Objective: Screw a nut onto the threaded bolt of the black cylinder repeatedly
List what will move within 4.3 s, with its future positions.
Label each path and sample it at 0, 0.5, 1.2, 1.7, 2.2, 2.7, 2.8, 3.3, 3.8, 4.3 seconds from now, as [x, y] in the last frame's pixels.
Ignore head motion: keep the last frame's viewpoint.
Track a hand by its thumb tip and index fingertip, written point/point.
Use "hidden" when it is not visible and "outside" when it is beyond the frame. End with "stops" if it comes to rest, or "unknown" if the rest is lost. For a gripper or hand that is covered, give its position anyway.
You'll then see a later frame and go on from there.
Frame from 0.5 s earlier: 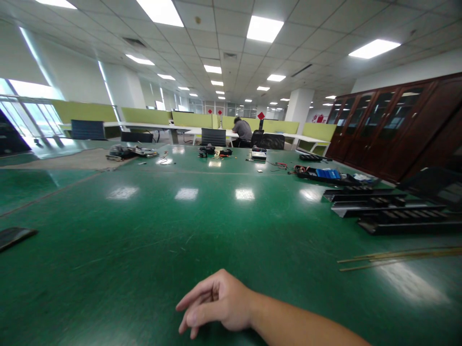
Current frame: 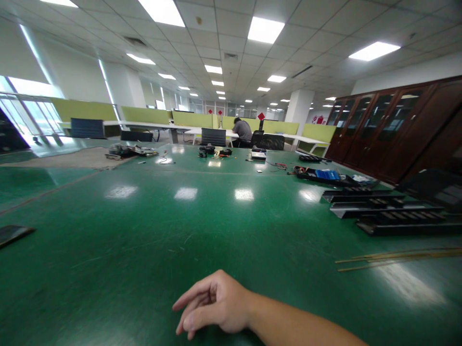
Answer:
black cylinder with threaded bolt: hidden [125, 244] [198, 287] [201, 296] [201, 299] [201, 299] [200, 299] [198, 296] [196, 293] [194, 291]
right hand: [184, 335]/[174, 313] [206, 270]/[202, 258] [219, 304]/[214, 280] [210, 306]/[208, 298] [211, 305]/[209, 301] [212, 305]/[210, 302] [212, 304]/[210, 301] [212, 301]/[214, 299] [214, 298]/[214, 297] [217, 295]/[216, 295]

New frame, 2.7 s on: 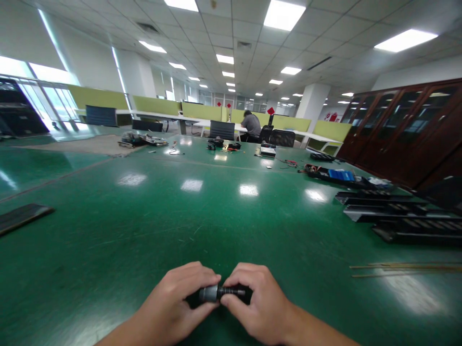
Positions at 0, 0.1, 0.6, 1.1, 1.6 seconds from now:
black cylinder with threaded bolt: [214, 293] [214, 293] [211, 290] [209, 286] [207, 285]
left hand: [214, 297]/[222, 282] [213, 296]/[221, 281] [210, 294]/[219, 280] [206, 291]/[216, 277] [204, 288]/[214, 275]
right hand: [226, 301]/[223, 297] [226, 300]/[224, 296] [226, 296]/[227, 294] [228, 293]/[228, 293] [231, 291]/[230, 290]

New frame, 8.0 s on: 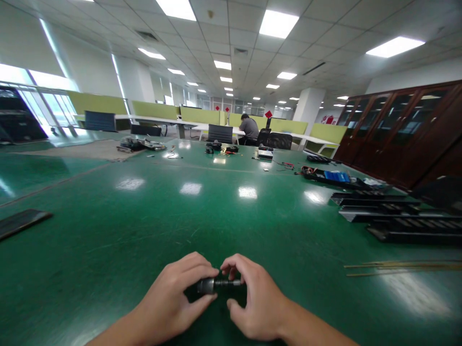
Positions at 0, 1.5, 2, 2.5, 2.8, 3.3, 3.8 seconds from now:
small metal nut: hidden [226, 290] [227, 290] [227, 288] [226, 287] [229, 284] [230, 281]
left hand: [208, 292]/[219, 279] [211, 299]/[219, 281] [209, 297]/[217, 280] [208, 295]/[216, 278] [208, 293]/[215, 277] [206, 289]/[213, 273] [204, 288]/[212, 272]
right hand: [236, 304]/[224, 274] [225, 299]/[224, 294] [228, 299]/[226, 296] [229, 297]/[227, 292] [228, 296]/[228, 290] [228, 292]/[230, 288] [230, 289]/[232, 287]

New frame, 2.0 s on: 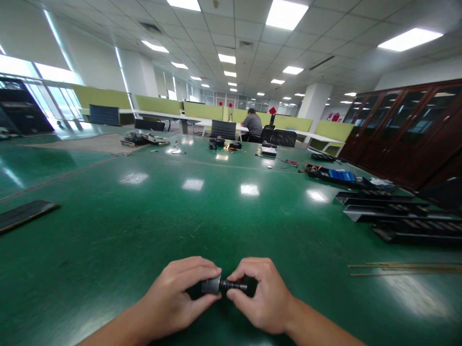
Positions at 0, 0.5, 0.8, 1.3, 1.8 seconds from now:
black cylinder with threaded bolt: [216, 285] [214, 283] [214, 281] [213, 279] [212, 276]
left hand: [214, 291]/[222, 275] [212, 289]/[220, 273] [212, 288]/[220, 271] [210, 283]/[217, 268] [208, 282]/[216, 266]
right hand: [232, 294]/[231, 290] [233, 291]/[232, 287] [232, 291]/[233, 285] [232, 287]/[234, 284] [234, 284]/[236, 282]

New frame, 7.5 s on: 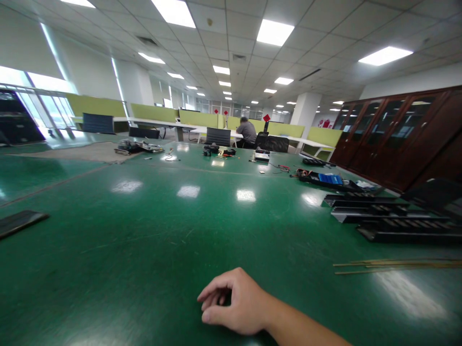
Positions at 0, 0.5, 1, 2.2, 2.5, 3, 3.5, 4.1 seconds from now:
right hand: [201, 323]/[196, 303] [201, 322]/[196, 302] [225, 263]/[223, 248] [217, 299]/[217, 291] [217, 300]/[219, 296] stops

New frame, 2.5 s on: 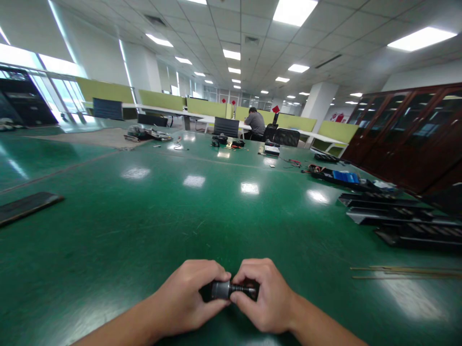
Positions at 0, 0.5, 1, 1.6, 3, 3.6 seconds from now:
black cylinder with threaded bolt: [226, 289] [226, 290] [225, 289] [224, 288] [218, 279] [216, 276]
small metal nut: [236, 287] [237, 288] [237, 288] [238, 287] [239, 281] [241, 276]
left hand: [223, 299]/[229, 284] [223, 300]/[229, 284] [222, 298]/[228, 283] [221, 296]/[227, 282] [216, 285]/[221, 270] [214, 281]/[220, 267]
right hand: [235, 299]/[237, 295] [236, 299]/[238, 295] [237, 298]/[239, 296] [238, 297]/[240, 296] [243, 291]/[241, 288] [244, 287]/[243, 285]

